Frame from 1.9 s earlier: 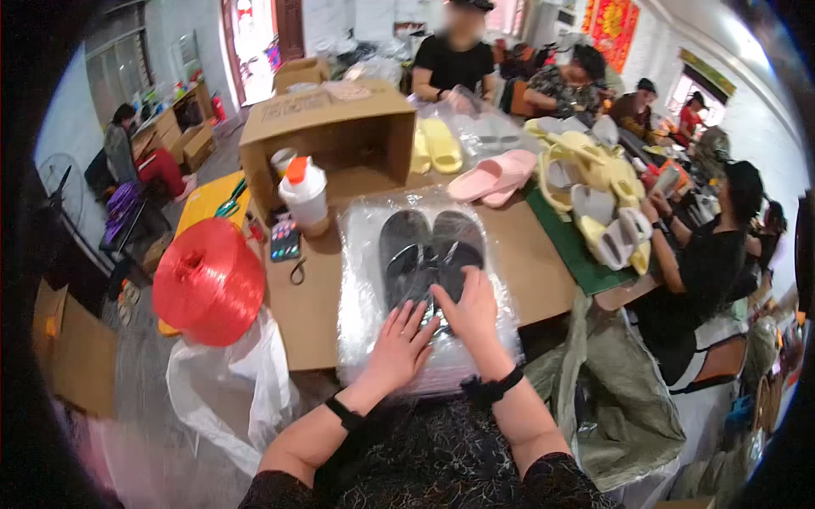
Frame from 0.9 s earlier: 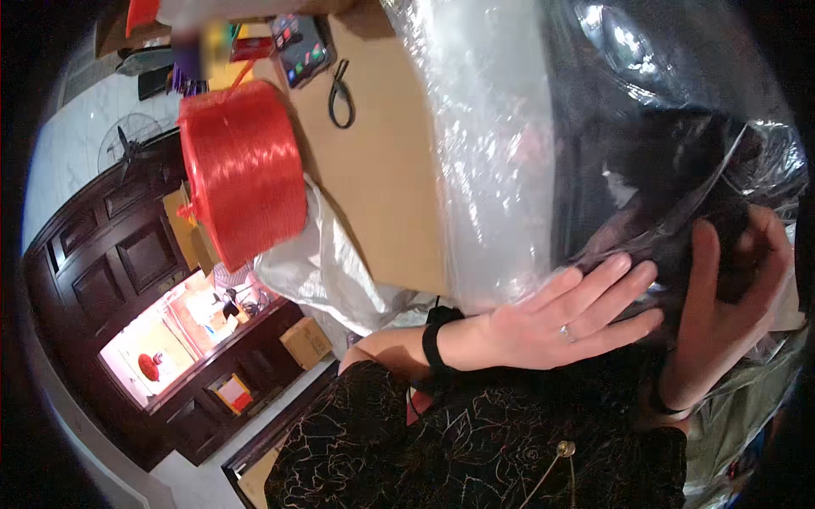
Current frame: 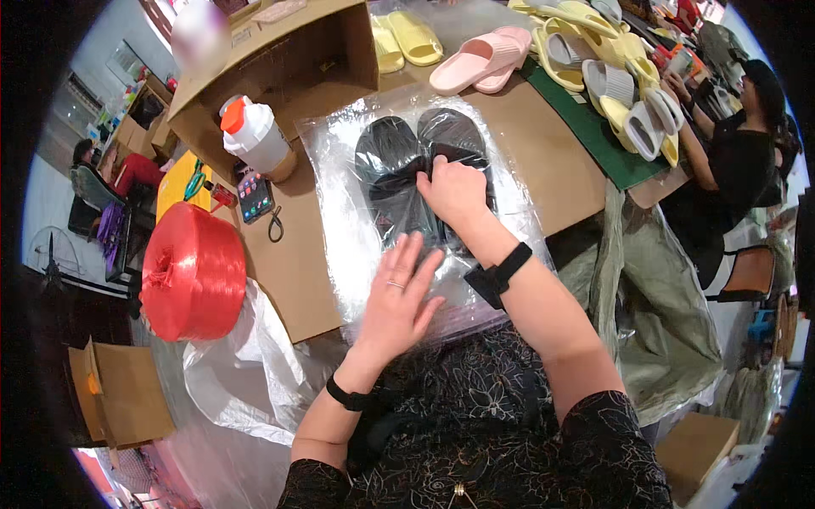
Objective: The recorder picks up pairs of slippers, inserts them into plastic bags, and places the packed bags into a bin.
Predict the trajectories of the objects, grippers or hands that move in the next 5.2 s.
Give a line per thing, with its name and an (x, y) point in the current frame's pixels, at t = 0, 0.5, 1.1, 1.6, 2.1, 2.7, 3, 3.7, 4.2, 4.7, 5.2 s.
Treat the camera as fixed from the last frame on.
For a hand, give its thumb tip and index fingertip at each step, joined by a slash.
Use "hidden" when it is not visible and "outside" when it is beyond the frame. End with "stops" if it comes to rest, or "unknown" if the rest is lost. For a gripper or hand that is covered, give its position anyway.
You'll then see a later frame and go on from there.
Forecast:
black slippers in clear plastic bag: (420, 176) (428, 180) (718, 284) (614, 290) hidden hidden hidden hidden hidden (629, 322) (629, 322)
pair of light grey slippers: (652, 123) (652, 123) (652, 123) (652, 123) (651, 127) (578, 103) (510, 97) (511, 51) (463, 150) (456, 178) (459, 176)
left hand: (437, 296)/(443, 253) (416, 261)/(372, 218) (409, 256)/(375, 215) (394, 268)/(357, 226) (420, 272)/(376, 227) (420, 273)/(381, 225) (421, 270)/(381, 226) (428, 270)/(386, 229) (429, 259)/(386, 218) (422, 267)/(395, 225) (419, 268)/(390, 228)
right hand: (420, 175)/(440, 175) (418, 166)/(434, 171) (661, 247)/(652, 242) (628, 277)/(627, 273) (655, 139)/(649, 145) (544, 111)/(570, 116) (533, 165)/(533, 143) (533, 42)/(550, 50) (477, 94)/(491, 96) (437, 186)/(478, 160) (444, 163)/(465, 170)

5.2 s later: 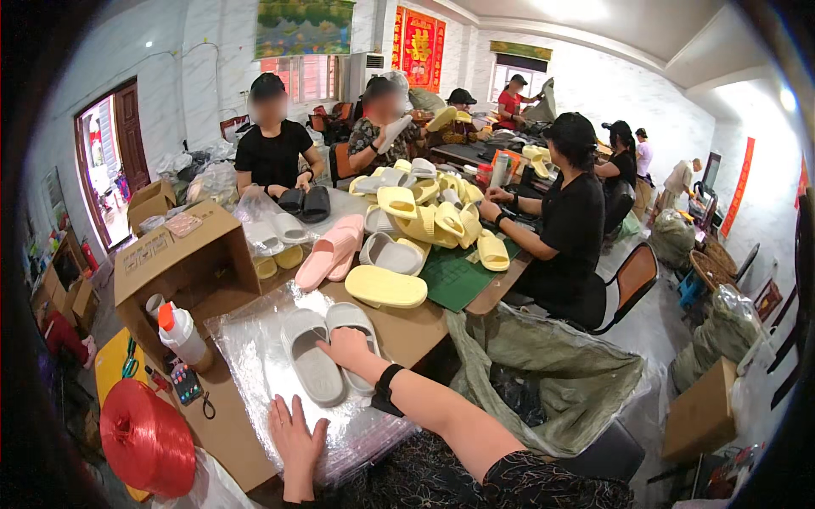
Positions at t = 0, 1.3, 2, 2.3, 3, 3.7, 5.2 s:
pair of light grey slippers: (332, 350) (420, 391) (411, 390) (408, 393) (462, 377) (458, 379) (453, 375)
pair of light grey slippers: hidden (330, 375) (339, 376) (343, 375) (327, 277) (362, 260) (362, 260)
clear plastic bag: hidden hidden hidden hidden hidden (317, 370) (313, 395)
left hand: (324, 423)/(293, 399) (338, 433)/(315, 395) (369, 422)/(367, 370) (348, 420)/(375, 381) (326, 294)/(318, 271) (368, 399)/(353, 360) (291, 448)/(299, 443)
right hand: (318, 343)/(336, 344) (431, 383)/(432, 392) (423, 385)/(428, 399) (421, 388)/(429, 406) (475, 379)/(468, 377) stops

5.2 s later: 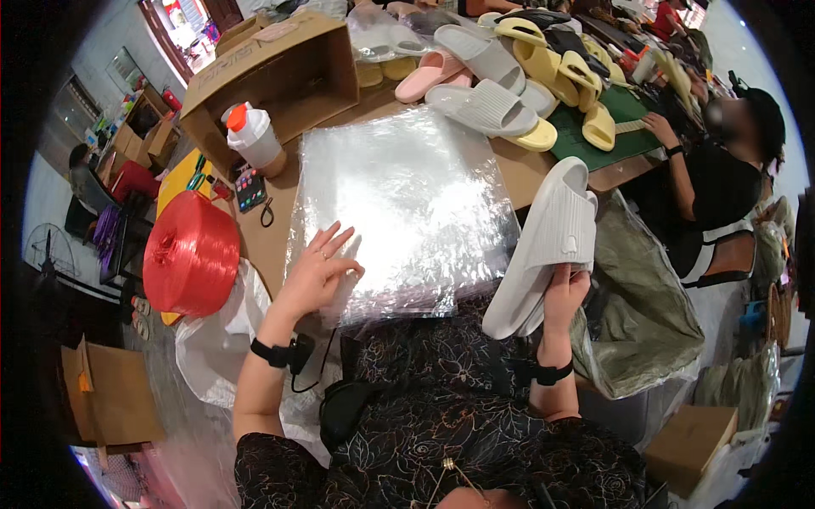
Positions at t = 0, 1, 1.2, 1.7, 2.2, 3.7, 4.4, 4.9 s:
pair of light grey slippers: (548, 244) (562, 242) (566, 250) (557, 256) (551, 264) (397, 167) (401, 182) (401, 182)
clear plastic bag: (388, 216) (402, 209) (405, 208) (404, 208) (406, 210) (400, 191) (408, 215) (406, 214)
left hand: (343, 272)/(355, 268) (411, 277)/(409, 236) (409, 254)/(408, 231) (411, 274)/(410, 240) (389, 224)/(401, 218) (411, 281)/(439, 252) (320, 272)/(325, 254) (354, 278)/(351, 285)
right hand: (566, 254)/(560, 257) (584, 237)/(573, 245) (593, 247)/(587, 254) (583, 250)/(581, 263) (573, 274)/(577, 255) (390, 168)/(406, 174) (539, 231)/(525, 243) (500, 236)/(501, 245)

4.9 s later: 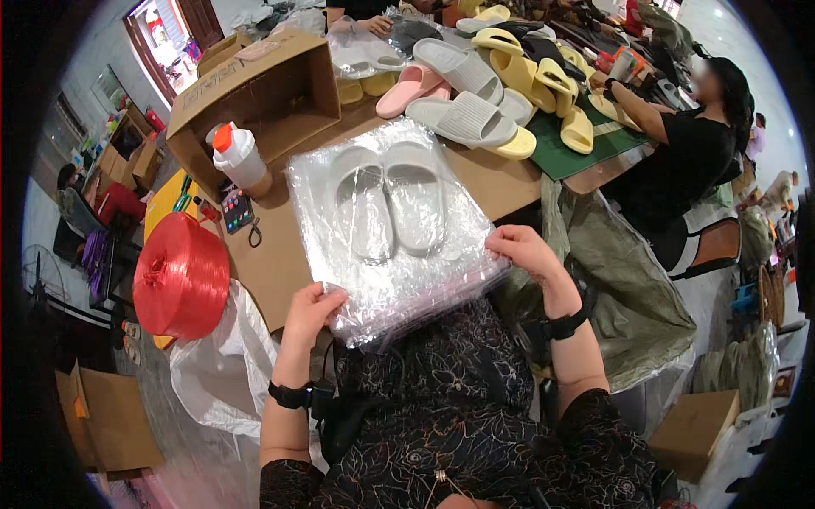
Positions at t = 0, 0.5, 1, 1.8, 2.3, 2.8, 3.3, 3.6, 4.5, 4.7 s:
clear plastic bag: (392, 227) (397, 220) (395, 219) (384, 210) stops
left hand: (345, 292)/(342, 299) (324, 268)/(330, 273) (348, 276)/(353, 279) (343, 254)/(329, 217) (379, 264)/(352, 225) (379, 266)/(352, 227) (379, 267)/(350, 230) (383, 267)/(355, 229) stops
right hand: (486, 242)/(488, 251) (495, 224)/(496, 236) (493, 219)/(490, 228) (442, 229)/(443, 192) (449, 239)/(469, 207) (728, 399)/outside unknown

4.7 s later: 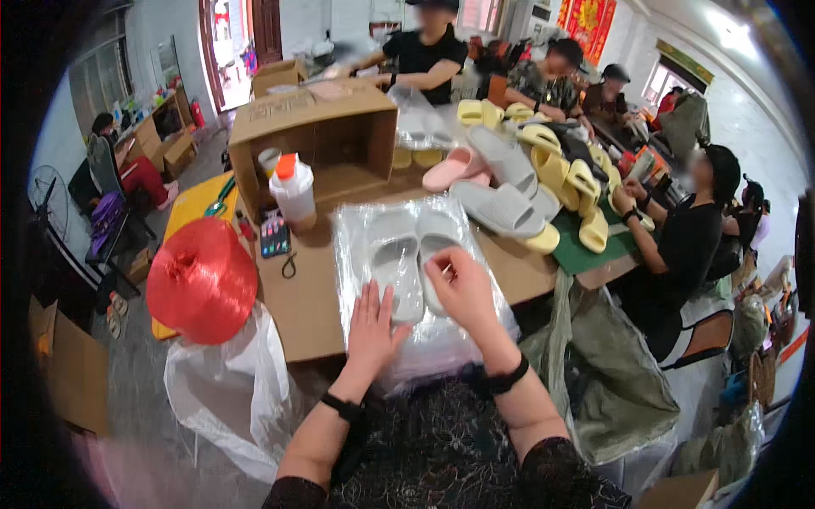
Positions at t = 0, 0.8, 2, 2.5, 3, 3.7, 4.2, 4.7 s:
pair of light grey slippers: (415, 257) (408, 260) (612, 373) hidden hidden hidden hidden (575, 385)
pair of light grey slippers: (499, 187) (499, 187) (499, 187) (499, 187) (490, 181) (441, 145) (436, 283) (418, 283)
clear plastic bag: (414, 270) (408, 272) (609, 374) hidden hidden hidden hidden (575, 385)
left hand: (408, 325)/(388, 287) (403, 323)/(377, 283) (398, 323)/(363, 283) (401, 323)/(364, 282) (410, 325)/(374, 284) (408, 324)/(370, 284) (408, 325)/(393, 292) (406, 328)/(390, 293)
right hand: (427, 266)/(434, 265) (409, 248)/(420, 251) (596, 374)/(592, 375) (582, 282)/(591, 278) (523, 193)/(523, 195) (535, 135)/(525, 138) (478, 235)/(474, 239) (445, 254)/(457, 254)

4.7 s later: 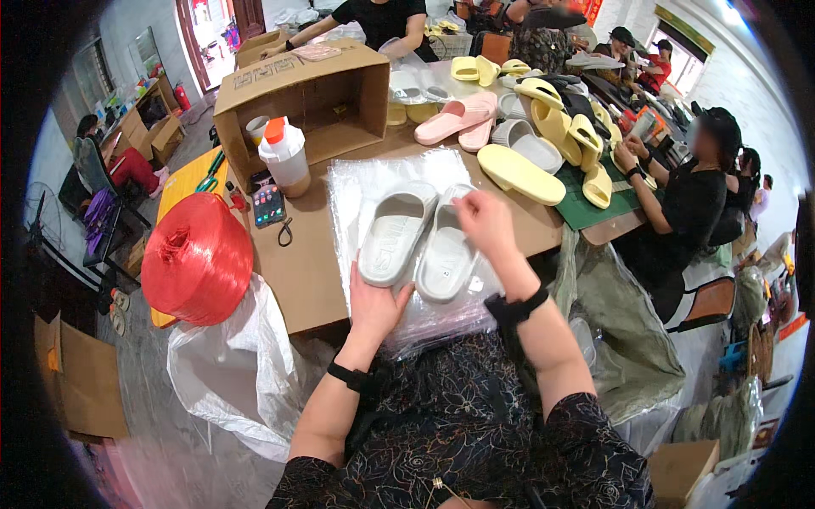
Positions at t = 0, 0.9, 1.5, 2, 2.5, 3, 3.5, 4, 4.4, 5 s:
pair of light grey slippers: (423, 238) (453, 191) (503, 280) (542, 293) (531, 303) (549, 298) (556, 300) (473, 345) (482, 326) (425, 244)
clear plastic bag: (410, 255) (410, 255) (410, 255) (410, 255) (410, 255) (429, 257) (430, 255) (427, 252) (429, 262) (438, 265)
left hand: (413, 286)/(394, 250) (409, 286)/(379, 252) (411, 289)/(387, 250) (426, 324)/(419, 263) (421, 319)/(419, 272) (424, 289)/(422, 269) (416, 302)/(425, 271) (431, 255)/(433, 248) (452, 297)/(461, 276) (450, 358)/(478, 318)
right hand: (450, 207)/(463, 207) (455, 174)/(463, 187) (520, 267)/(514, 275) (552, 294)/(539, 284) (541, 304)/(536, 291) (554, 302)/(551, 285) (559, 307)/(561, 287) (494, 361)/(489, 336) (489, 336)/(502, 335) (428, 274)/(446, 276)

